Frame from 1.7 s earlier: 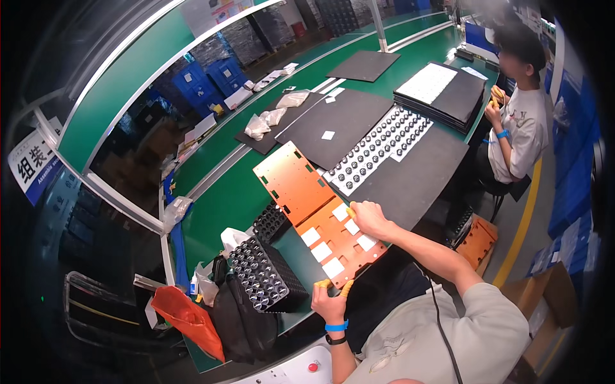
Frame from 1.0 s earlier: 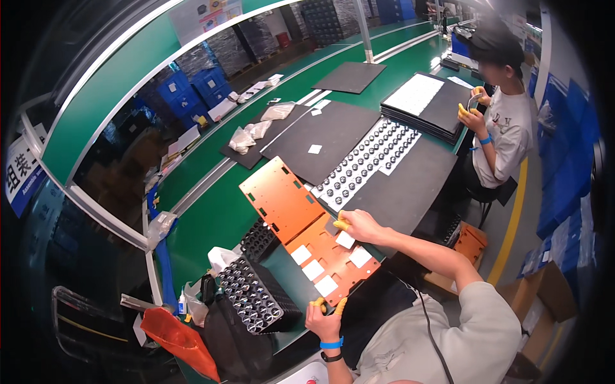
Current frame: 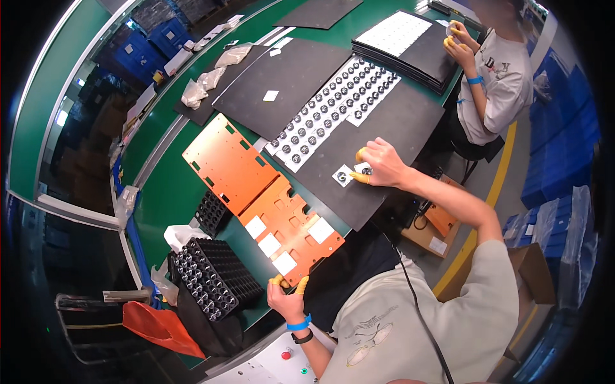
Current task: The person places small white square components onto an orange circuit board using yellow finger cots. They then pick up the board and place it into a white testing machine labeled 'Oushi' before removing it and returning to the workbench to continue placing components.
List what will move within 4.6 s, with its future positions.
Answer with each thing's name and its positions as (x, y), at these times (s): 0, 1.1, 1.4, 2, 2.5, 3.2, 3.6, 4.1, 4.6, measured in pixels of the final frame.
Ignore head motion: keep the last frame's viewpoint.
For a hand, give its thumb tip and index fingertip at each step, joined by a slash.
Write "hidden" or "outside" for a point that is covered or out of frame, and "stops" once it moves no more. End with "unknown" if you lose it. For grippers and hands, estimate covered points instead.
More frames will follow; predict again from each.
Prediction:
white square component with lens: (363, 171) (351, 126) (349, 122) stops
white square component with lens: (343, 176) (343, 176) (343, 176) (343, 176) (343, 176) (343, 176) (343, 176) (343, 176) (348, 149)
right hand: (355, 174)/(364, 163) (354, 128)/(357, 119) (352, 125)/(356, 117) (364, 124)/(368, 118) (363, 124)/(366, 117) (364, 125)/(367, 120) (365, 124)/(368, 116) (339, 181)/(345, 168) (356, 146)/(355, 137)

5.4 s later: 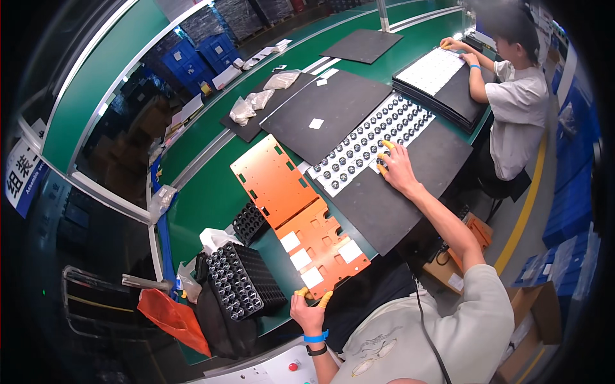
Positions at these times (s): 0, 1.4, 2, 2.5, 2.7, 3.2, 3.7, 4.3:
left hand: (331, 292)/(309, 291) (305, 276)/(306, 283) (305, 276)/(306, 282) (310, 280)/(305, 284) (321, 273)/(303, 273) (368, 265)/(325, 241) (370, 266)/(328, 242) (372, 265)/(327, 245)
right hand: (380, 166)/(381, 156) (354, 230)/(368, 225) (351, 242)/(360, 240) (354, 249)/(368, 248) (354, 249)/(365, 248) stops

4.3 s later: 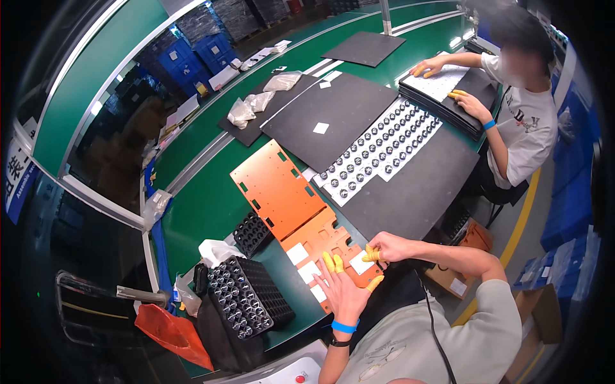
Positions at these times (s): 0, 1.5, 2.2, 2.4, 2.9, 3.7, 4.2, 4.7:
white square component with lens: (362, 262) (379, 180) stops
white square component with lens: (308, 273) (308, 273) (308, 273) (308, 273) (308, 273) (305, 269) (345, 265) (366, 209)
white square component with lens: (319, 293) (319, 293) (319, 293) (319, 293) (319, 293) (319, 293) (336, 295) (347, 277)
right hand: (363, 259)/(374, 263) (381, 180)/(382, 172) (380, 179)/(381, 169) (379, 177)/(380, 167) (380, 173)/(381, 165) (382, 184)/(378, 182) (350, 268)/(348, 250) (368, 212)/(369, 201)

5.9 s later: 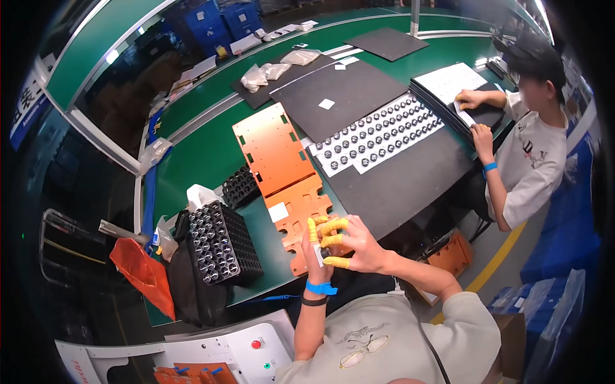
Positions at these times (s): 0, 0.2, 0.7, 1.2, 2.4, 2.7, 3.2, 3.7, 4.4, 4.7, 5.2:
white square component with lens: (322, 253) (326, 254) (360, 176) (356, 170) stops
white square component with lens: (278, 212) (278, 212) (278, 212) (278, 212) (326, 208) (346, 186) (348, 178) (349, 176) stops
left hand: (309, 226)/(323, 221) (310, 229)/(319, 225) (289, 246)/(282, 243) (280, 227)/(268, 227) (316, 211)/(315, 204) (317, 221)/(312, 213) (321, 222)/(317, 214) (325, 223)/(320, 215) (326, 223)/(322, 216) stops
right hand: (328, 262)/(326, 244) (333, 259)/(331, 243) (362, 179)/(363, 168) (357, 170)/(360, 156) (336, 211)/(336, 197) (349, 185)/(350, 177) (349, 177)/(351, 170) (352, 177)/(353, 169) (375, 174)/(378, 169) (373, 177)/(377, 172) (367, 179)/(367, 174)

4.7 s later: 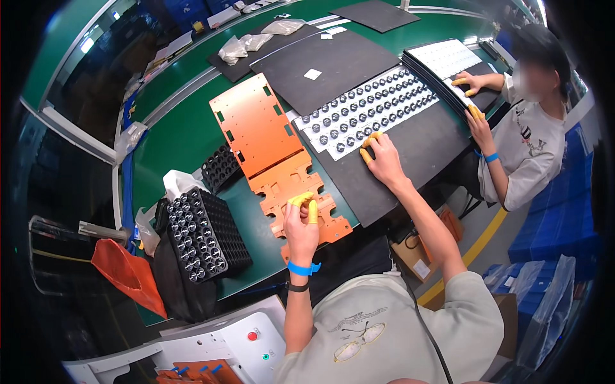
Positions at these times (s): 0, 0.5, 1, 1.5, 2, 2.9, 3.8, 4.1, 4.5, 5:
flat white square board: (326, 36) (326, 36) (326, 36) (326, 41) (323, 75) (316, 70) (316, 70) (316, 70) (310, 65) hidden
flat white square board: (337, 30) (337, 30) (337, 30) (338, 33) (332, 58) stops
left hand: (314, 205)/(311, 197) (315, 208)/(312, 200) (313, 216)/(310, 213) (307, 204)/(304, 198) (315, 208)/(310, 203) (309, 200)/(305, 193) (312, 199)/(309, 193) stops
right hand: (364, 151)/(368, 146) (357, 154)/(357, 148) (325, 37)/(338, 30) (322, 43)/(333, 34) (321, 76)/(325, 63) (307, 85)/(308, 82) (317, 82)/(317, 79) (325, 76)/(324, 77) (309, 76)/(310, 75) (311, 74)/(311, 72)

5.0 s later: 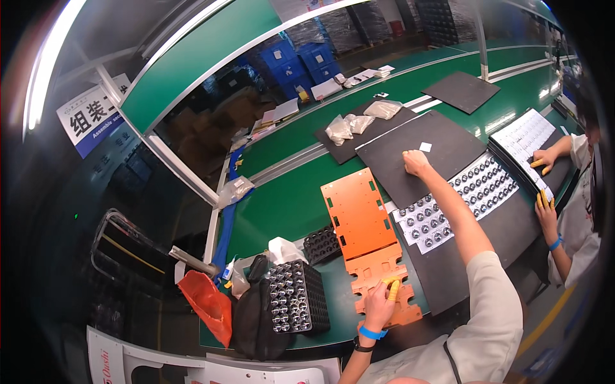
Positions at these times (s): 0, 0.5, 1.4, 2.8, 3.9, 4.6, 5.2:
flat white square board: hidden hidden (422, 148) hidden (366, 294) (357, 309) (378, 310)
flat white square board: hidden hidden (422, 149) hidden (367, 293) (357, 307) (380, 310)
flat white square board: (425, 147) (425, 147) (425, 147) (425, 147) (425, 147) (424, 144) (386, 285)
left hand: (397, 284)/(396, 278) (394, 282)/(391, 281) (394, 280)/(392, 276) (398, 282)/(396, 278) (356, 282)/(367, 275) (348, 298)/(356, 294) (368, 293)/(382, 285)
right hand: (410, 163)/(409, 160) (412, 164)/(412, 160) (423, 158)/(416, 151) (420, 164)/(420, 161) (405, 201)/(404, 191) (426, 153)/(425, 148) (389, 308)/(381, 303)

